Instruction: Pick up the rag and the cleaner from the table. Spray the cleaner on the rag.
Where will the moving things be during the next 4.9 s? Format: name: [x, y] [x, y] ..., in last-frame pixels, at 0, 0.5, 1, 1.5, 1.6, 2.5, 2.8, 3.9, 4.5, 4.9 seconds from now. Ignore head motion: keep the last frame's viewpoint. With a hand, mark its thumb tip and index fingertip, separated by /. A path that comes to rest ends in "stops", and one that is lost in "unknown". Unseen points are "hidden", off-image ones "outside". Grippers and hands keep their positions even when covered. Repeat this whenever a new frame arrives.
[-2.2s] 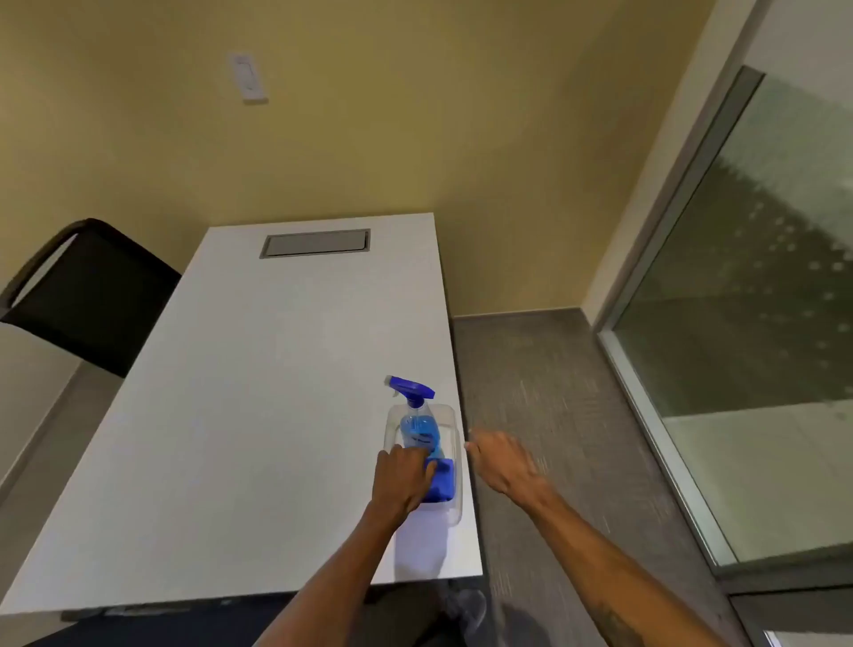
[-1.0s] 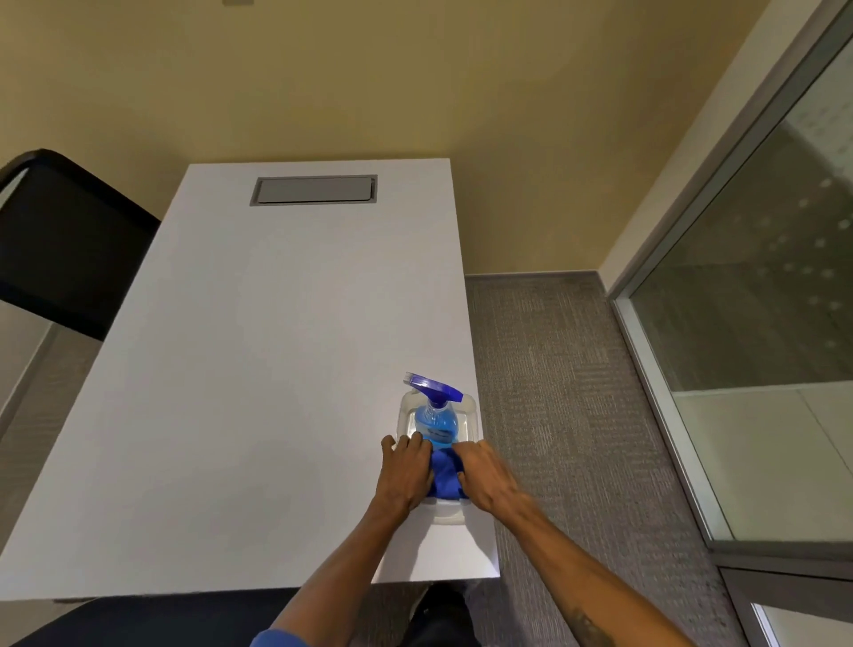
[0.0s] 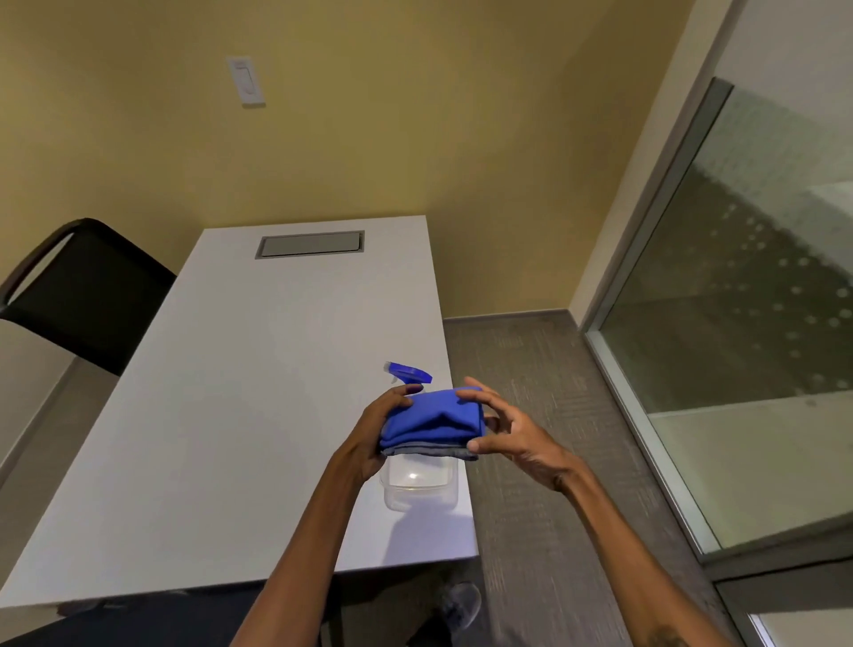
blue rag with gray edging: [432, 423] [456, 426] [464, 429] [403, 454] [384, 453] [350, 386] [416, 354] [514, 328] [512, 328] [505, 326]
spray bottle of blue cleaner: [409, 379] [409, 379] [409, 379] [409, 379] [409, 379] [430, 381] [488, 399] [557, 439] [566, 447] [586, 447]
left hand: [414, 401]/[422, 393] [410, 380]/[440, 393] [442, 392]/[464, 398] [382, 443]/[393, 437] [367, 441]/[378, 437] [320, 357]/[344, 364] [387, 331]/[406, 338] [489, 297]/[510, 308] [478, 293]/[502, 304] [463, 287]/[494, 298]
right hand: [466, 443]/[455, 396] [488, 380]/[479, 385] [492, 371]/[488, 371] [448, 403]/[450, 379] [436, 412]/[437, 378] [418, 346]/[428, 348] [463, 342]/[475, 325] [531, 344]/[529, 359] [539, 346]/[538, 369] [564, 346]/[561, 365]

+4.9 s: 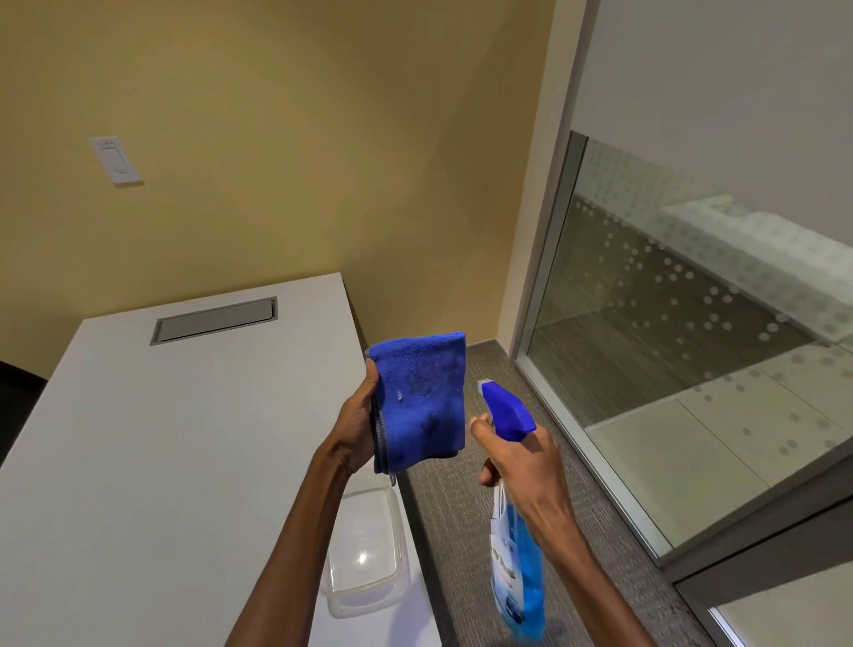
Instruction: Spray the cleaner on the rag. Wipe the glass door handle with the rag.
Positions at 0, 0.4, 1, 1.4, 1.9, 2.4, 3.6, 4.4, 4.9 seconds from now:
blue rag with gray edging: [420, 400] [415, 396] [386, 396] [297, 418] [243, 431] [294, 401] [697, 485] outside outside
spray bottle of blue cleaner: [514, 534] [512, 549] [446, 520] [354, 480] [329, 475] [339, 479] hidden hidden hidden
left hand: [371, 365]/[405, 371] [366, 360]/[400, 365] [337, 367]/[368, 373] [242, 401]/[276, 401] [180, 417]/[229, 404] [237, 383]/[282, 373] [672, 396]/[723, 449] outside unknown
right hand: [477, 420]/[478, 439] [459, 444]/[466, 462] [416, 443]/[416, 428] [345, 455]/[359, 428] [327, 470]/[343, 448] [340, 474]/[362, 437] [747, 500]/[725, 471] outside unknown

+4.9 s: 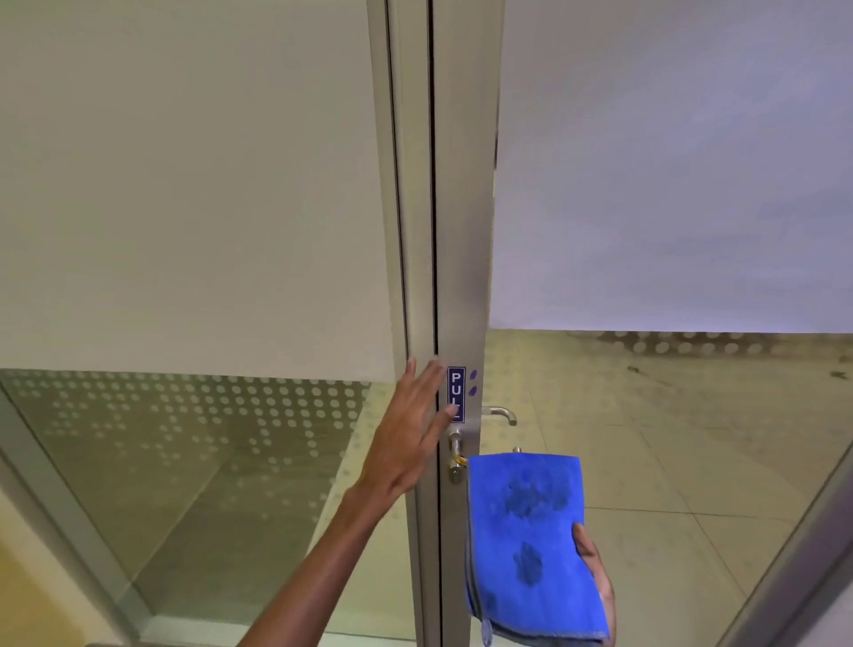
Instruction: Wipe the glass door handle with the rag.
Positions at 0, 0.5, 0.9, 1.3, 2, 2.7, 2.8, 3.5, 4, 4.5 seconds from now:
blue rag with gray edging: [504, 561] [518, 493] [513, 476] [505, 435] [495, 381] [496, 385] [497, 397] [492, 452] [492, 458] [500, 457]

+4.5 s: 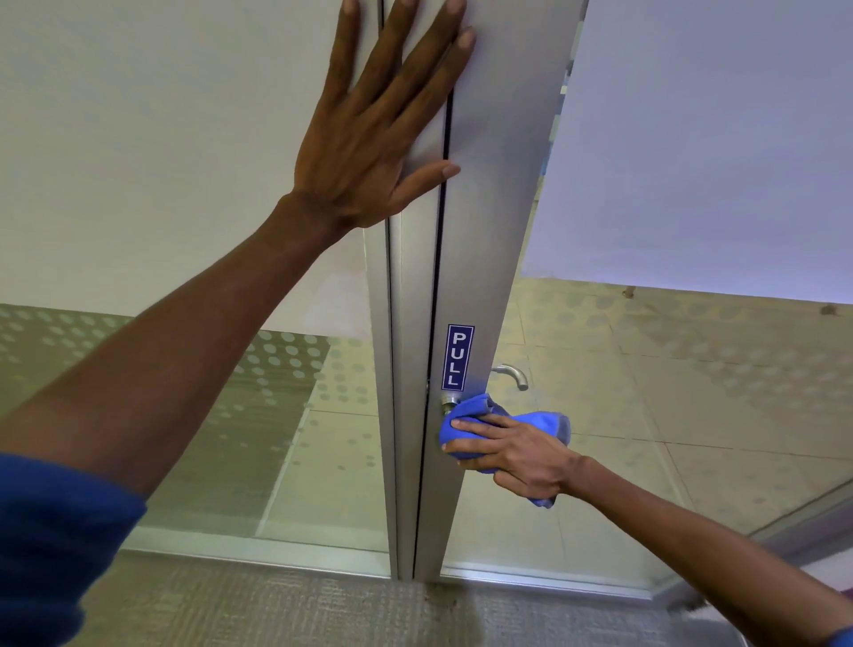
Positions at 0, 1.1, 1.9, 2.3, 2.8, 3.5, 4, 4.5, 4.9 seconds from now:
blue rag with gray edging: [507, 438] [503, 451] [465, 435] [469, 448] [510, 453] [510, 447] [498, 456] [406, 474] [403, 501]
left hand: [459, 151]/[445, 30] [457, 151]/[450, 39] [461, 159]/[450, 54] [458, 157]/[451, 53] [459, 150]/[449, 41] [456, 151]/[459, 40] [461, 154]/[457, 43] [461, 158]/[460, 45] [465, 165]/[471, 38]
right hand: [495, 466]/[464, 463] [514, 458]/[491, 422] [443, 452]/[450, 404] [458, 476]/[440, 447] [516, 478]/[481, 456] [526, 466]/[494, 460] [515, 463]/[521, 427] [442, 460]/[437, 442] [444, 487]/[411, 469]

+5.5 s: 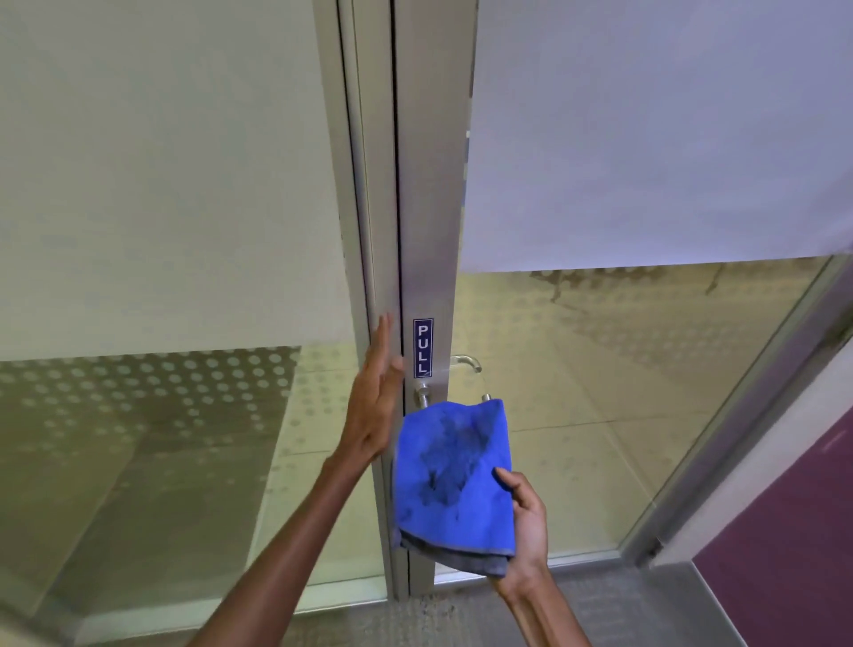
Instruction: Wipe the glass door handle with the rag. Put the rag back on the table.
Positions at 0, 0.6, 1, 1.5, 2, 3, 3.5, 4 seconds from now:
blue rag with gray edging: [453, 483] [494, 512] [510, 555] [478, 578] outside outside hidden hidden
left hand: [401, 352]/[388, 318] [470, 501]/[473, 489] [448, 541]/[472, 534] [423, 562]/[418, 530] outside/[448, 640] outside unknown
right hand: [481, 474]/[452, 460] [524, 496]/[496, 470] [550, 521]/[551, 524] [519, 550]/[500, 540] outside/[530, 622] outside outside unknown

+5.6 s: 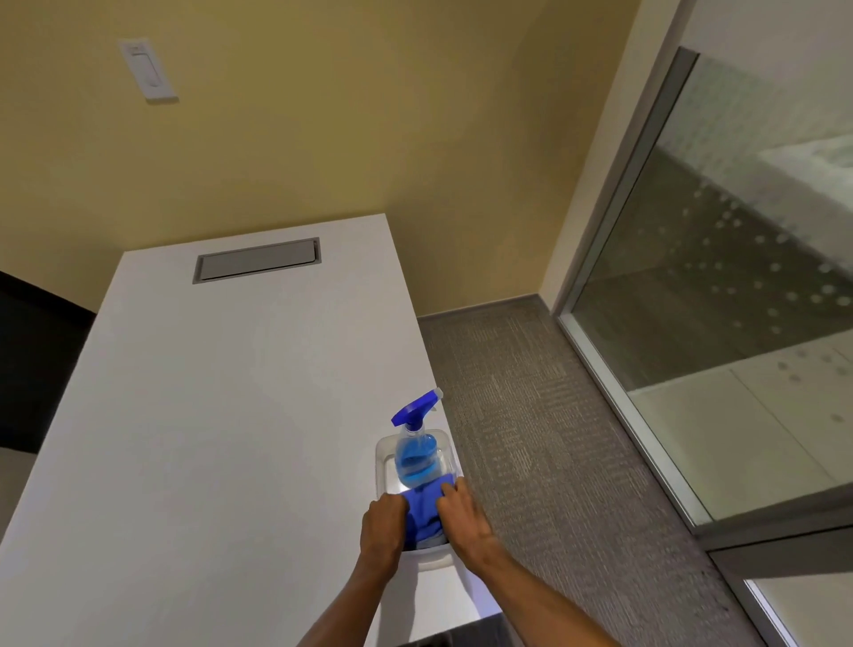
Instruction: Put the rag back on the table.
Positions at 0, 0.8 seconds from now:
left hand: [412, 506]/[405, 508] [438, 512]/[430, 506]

